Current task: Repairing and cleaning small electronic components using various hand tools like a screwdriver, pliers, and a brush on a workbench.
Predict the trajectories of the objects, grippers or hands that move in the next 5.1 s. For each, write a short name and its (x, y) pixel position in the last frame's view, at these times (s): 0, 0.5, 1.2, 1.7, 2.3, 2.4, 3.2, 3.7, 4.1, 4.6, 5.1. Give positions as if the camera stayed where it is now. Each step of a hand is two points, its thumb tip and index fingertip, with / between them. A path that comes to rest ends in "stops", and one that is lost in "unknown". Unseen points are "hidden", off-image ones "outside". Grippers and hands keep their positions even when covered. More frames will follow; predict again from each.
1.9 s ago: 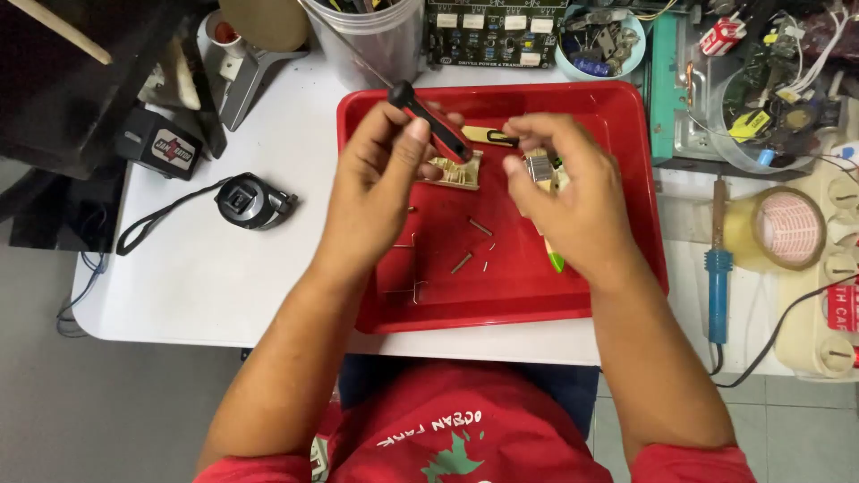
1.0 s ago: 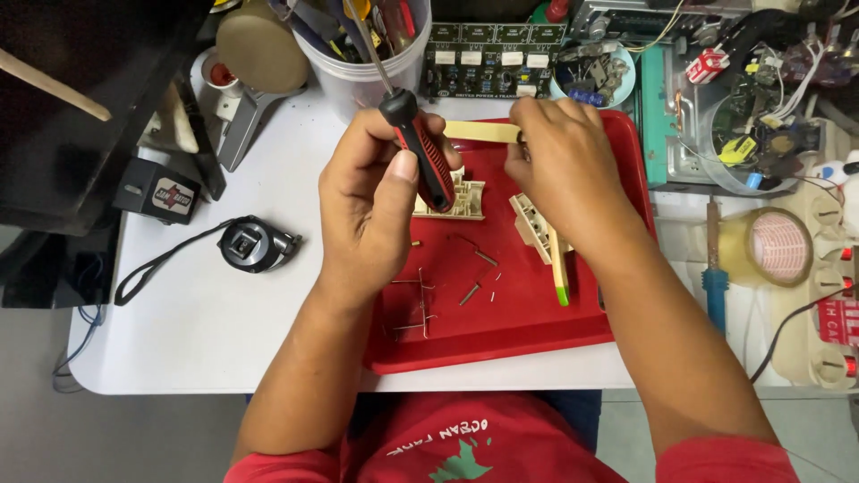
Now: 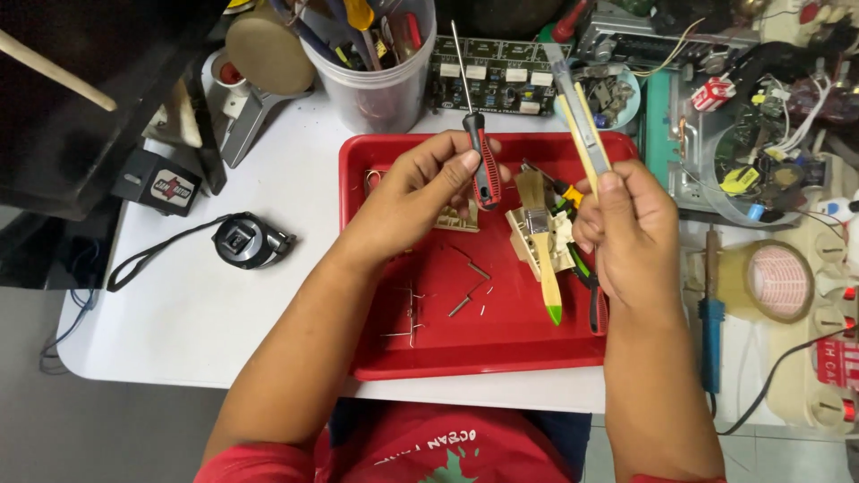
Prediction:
red and black screwdriver: (475, 127) (475, 135) (465, 132) (467, 133) (466, 134) (463, 132) (449, 121) stops
pale yellow utility knife: (584, 134) (607, 172) (593, 184) (580, 191) (531, 223) stops
left hand: (471, 155)/(496, 149) (475, 160)/(486, 171) (475, 157)/(466, 173) (476, 159)/(467, 173) (476, 162)/(482, 164) (473, 160)/(479, 163) (458, 145)/(472, 151) (458, 146)/(472, 151) (457, 144)/(474, 146) (459, 145)/(476, 143) (463, 148)/(479, 145)
right hand: (611, 175)/(583, 185) (594, 199)/(589, 164) (569, 207)/(563, 180) (589, 202)/(555, 187) (522, 230)/(522, 200) (519, 230)/(518, 199) (520, 224)/(516, 204) stops

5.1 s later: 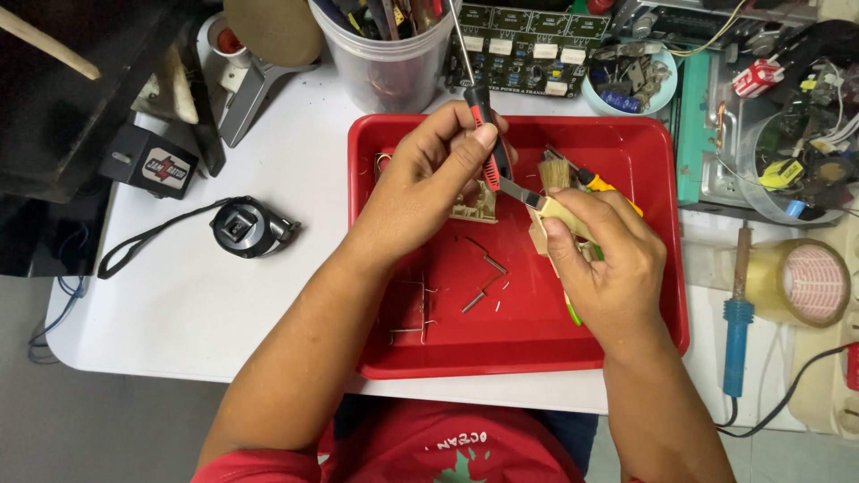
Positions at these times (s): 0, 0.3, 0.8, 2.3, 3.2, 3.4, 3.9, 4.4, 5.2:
red and black screwdriver: (478, 101) (480, 102) (482, 104) (489, 111) (491, 126) (503, 147) (513, 157) (497, 135) (483, 141)
pale yellow utility knife: (564, 217) (564, 218) (574, 217) (585, 210) (598, 229) (606, 232) (613, 231) (600, 234) (578, 242)
left hand: (492, 132)/(508, 130) (494, 133)/(510, 135) (488, 129)/(508, 138) (499, 138)/(521, 138) (508, 149)/(521, 143) (525, 174)/(534, 155) (538, 188)/(546, 166) (514, 162)/(518, 165) (510, 154)/(503, 174)
right hand: (550, 217)/(551, 197) (550, 218)/(550, 198) (563, 217)/(564, 193) (583, 221)/(602, 166) (577, 227)/(586, 180) (565, 212)/(569, 192) (572, 206)/(568, 198) (614, 216)/(596, 181) (537, 234)/(538, 210)

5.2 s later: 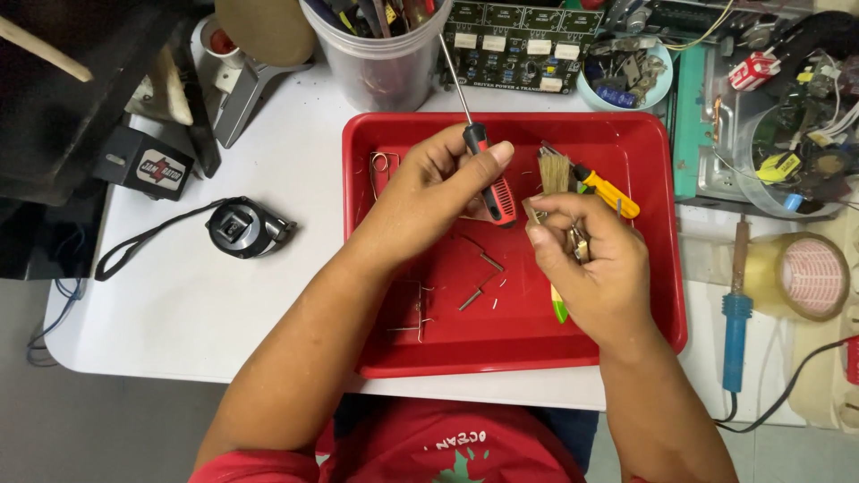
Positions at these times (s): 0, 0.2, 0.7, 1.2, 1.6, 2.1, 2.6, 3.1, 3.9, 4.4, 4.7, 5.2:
red and black screwdriver: (476, 138) (486, 133) (491, 121) (496, 121) (496, 121) (496, 122) (496, 122) (495, 122) (494, 123) stops
pale yellow utility knife: (573, 239) (579, 235) (557, 236) stops
left hand: (503, 151)/(497, 171) (509, 158)/(503, 167) (500, 144)/(517, 136) (507, 144)/(529, 130) (503, 147)/(522, 135) (506, 148)/(525, 134) (500, 147)/(520, 138) (501, 147)/(522, 137) (500, 147)/(521, 137) (506, 151)/(522, 137) (504, 150)/(527, 140) (506, 155)/(528, 141)
right hand: (533, 231)/(533, 207) (562, 228)/(565, 183) (536, 231)/(547, 182) (538, 224)/(530, 183) stops

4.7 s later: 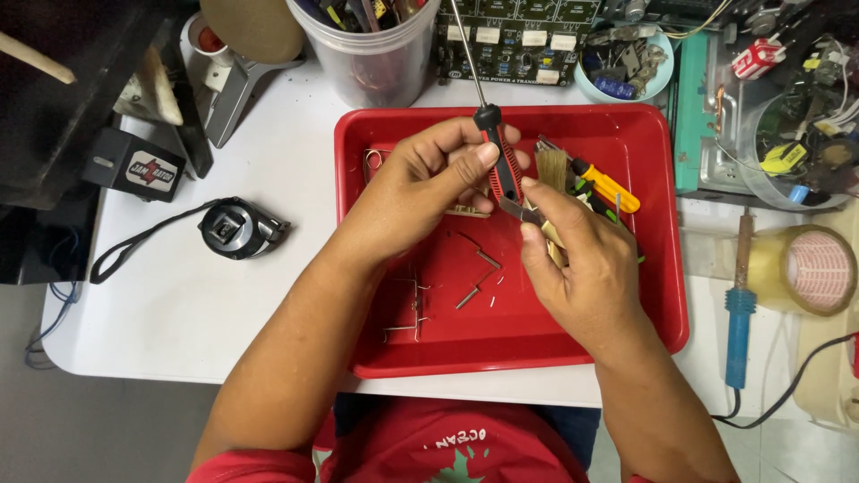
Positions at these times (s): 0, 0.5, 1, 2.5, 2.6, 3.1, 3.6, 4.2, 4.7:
left hand: (496, 146)/(520, 135) (498, 151)/(522, 135) (491, 152)/(516, 140) (493, 152)/(518, 142) (492, 152)/(516, 139) (489, 150)/(517, 137) (492, 152)/(517, 142) (503, 165)/(518, 170) (495, 154)/(522, 147)
right hand: (530, 226)/(524, 183) (529, 225)/(526, 183) (533, 222)/(532, 182) (530, 219)/(532, 186) (532, 219)/(533, 183) (534, 220)/(530, 182) (531, 221)/(528, 186) (535, 219)/(533, 194) (541, 219)/(559, 174)

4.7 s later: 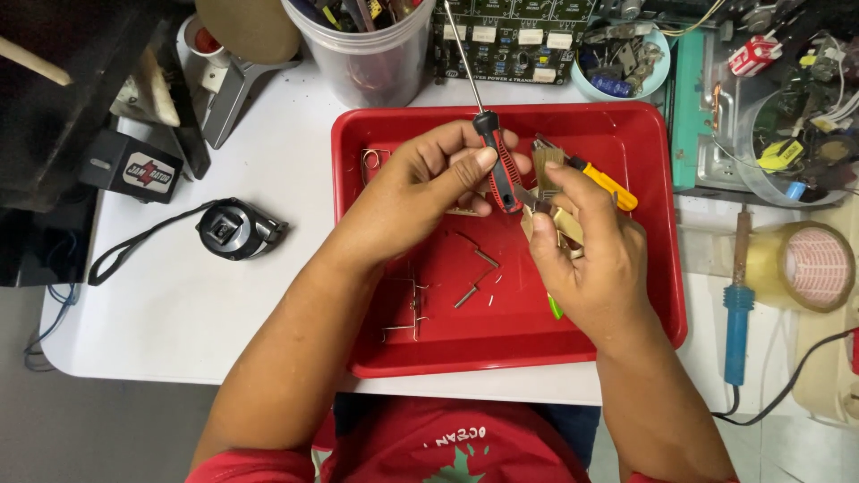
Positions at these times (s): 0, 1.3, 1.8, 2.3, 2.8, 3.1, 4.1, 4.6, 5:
red and black screwdriver: (487, 127) (515, 222) (491, 250) (494, 229) (493, 224) (469, 207) (460, 207) stops
pale yellow utility knife: (562, 225) (630, 223) (607, 231) (613, 224) (621, 192) (630, 183) (591, 196) (588, 201) (578, 207)
left hand: (491, 153)/(518, 146) (516, 225)/(551, 193) (516, 221)/(553, 189) (505, 183)/(534, 159) (499, 182)/(530, 163) (488, 176)/(523, 159) (473, 145)/(509, 164) (479, 151)/(511, 173) (487, 162)/(523, 174)
right hand: (538, 218)/(556, 173) (613, 197)/(588, 182) (604, 199)/(580, 168) (623, 183)/(619, 145) (623, 195)/(627, 171) (628, 194)/(640, 174) (582, 195)/(587, 176) (597, 208)/(586, 176) (559, 208)/(574, 164)

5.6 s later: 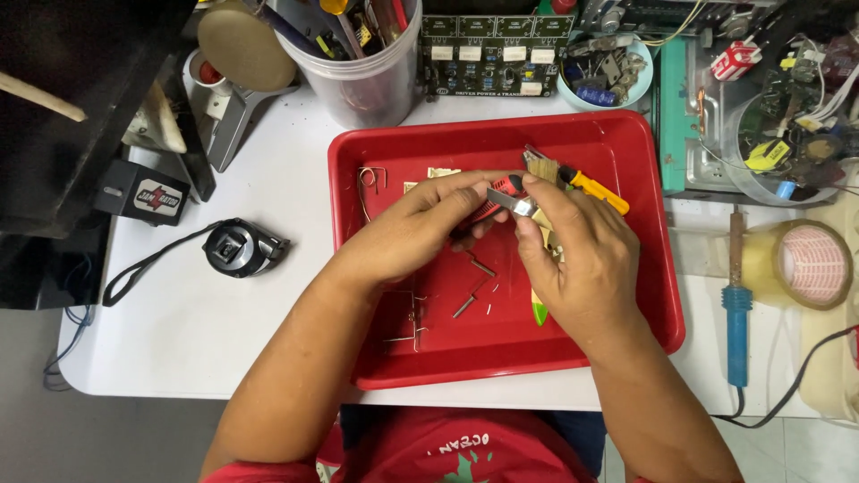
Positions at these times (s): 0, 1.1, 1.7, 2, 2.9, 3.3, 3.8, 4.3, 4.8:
pale yellow utility knife: (544, 221) (546, 224) (559, 220) (568, 216) (538, 231) (542, 228) stops
left hand: (484, 184)/(529, 170) (485, 186)/(525, 168) (478, 181)/(524, 178) (477, 179)/(520, 185) (480, 179)/(507, 203) (481, 179)/(513, 203) (482, 182)/(514, 199) (481, 182)/(514, 197) (481, 178)/(519, 193)
right hand: (524, 219)/(526, 176) (526, 219)/(521, 171) (537, 217)/(543, 165) (549, 213)/(559, 168) (520, 233)/(522, 182) (522, 225)/(521, 178) stops

